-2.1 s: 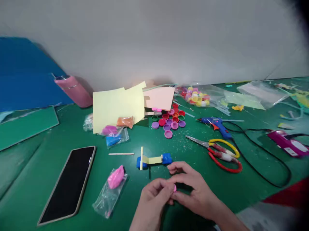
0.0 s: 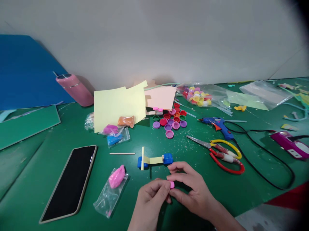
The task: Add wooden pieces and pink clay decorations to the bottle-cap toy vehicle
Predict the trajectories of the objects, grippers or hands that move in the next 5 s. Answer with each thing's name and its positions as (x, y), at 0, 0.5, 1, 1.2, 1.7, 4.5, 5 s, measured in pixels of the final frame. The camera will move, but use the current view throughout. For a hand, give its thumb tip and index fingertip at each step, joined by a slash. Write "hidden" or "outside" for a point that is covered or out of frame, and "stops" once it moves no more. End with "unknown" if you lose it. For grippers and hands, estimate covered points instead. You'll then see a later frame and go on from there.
small pink clay piece: (172, 185) (171, 183) (170, 183) (170, 183) (170, 183) (159, 197) (159, 197)
thin wooden stick: (122, 153) (122, 153) (122, 153) (122, 153) (122, 153) (124, 154) (102, 165)
left hand: (172, 181)/(174, 195) (166, 176)/(172, 184) (169, 178)/(172, 182) (168, 178)/(170, 182) (166, 176)/(170, 181) (120, 154)/(122, 160) (107, 176)/(108, 172)

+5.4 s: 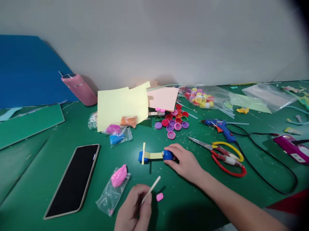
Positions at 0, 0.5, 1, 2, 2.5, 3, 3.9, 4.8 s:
thin wooden stick: (134, 169) (160, 174) (169, 170) (181, 161) (177, 140) (173, 142) stops
blue bottle-cap toy vehicle with wooden frame: (155, 156) (154, 148) stops
right hand: (167, 161)/(164, 151) (175, 156)/(172, 143) (176, 161)/(174, 165) (187, 152)/(185, 146) (182, 142)/(177, 143) (176, 144)/(172, 144) stops

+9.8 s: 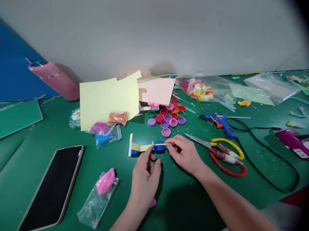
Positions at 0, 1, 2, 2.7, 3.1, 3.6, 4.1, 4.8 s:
thin wooden stick: (164, 144) (167, 195) (170, 185) (159, 170) (153, 167) (167, 177) (170, 182) (174, 196)
scissors with red and yellow handles: (217, 151) hidden (217, 151) (212, 179) (204, 188) (194, 199) (193, 203) (193, 211)
left hand: (158, 158)/(154, 147) (155, 204)/(165, 185) (165, 196)/(171, 204) (156, 179)/(164, 186) (150, 178)/(156, 179) (157, 190)/(167, 190) (157, 196)/(166, 203) (158, 208)/(168, 216)
right hand: (168, 146)/(164, 145) (172, 203)/(165, 206) (235, 167)/(230, 150) (224, 191)/(210, 170) unknown

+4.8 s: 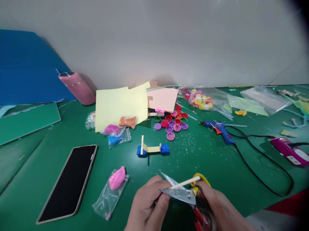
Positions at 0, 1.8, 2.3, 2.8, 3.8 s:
thin wooden stick: (183, 184) (181, 179) (179, 178) (180, 179) hidden
left hand: (170, 192)/(178, 199) (169, 194)/(170, 206) (171, 194)/(175, 200) (169, 193)/(174, 204) unknown

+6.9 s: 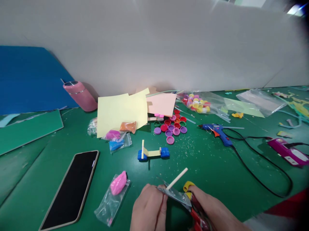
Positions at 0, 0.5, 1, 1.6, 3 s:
thin wooden stick: (176, 180) (174, 178) (169, 176) (170, 191) (176, 189)
scissors with red and yellow handles: (193, 208) (193, 205) (211, 178) stops
left hand: (163, 194)/(168, 205) (166, 193)/(170, 201) (163, 185)/(167, 194) (163, 199)/(169, 192) (169, 182)/(175, 187)
right hand: (195, 225)/(185, 195) (191, 222)/(184, 198) (216, 183)/(214, 163) (175, 191)/(174, 198) (175, 179)/(172, 188)

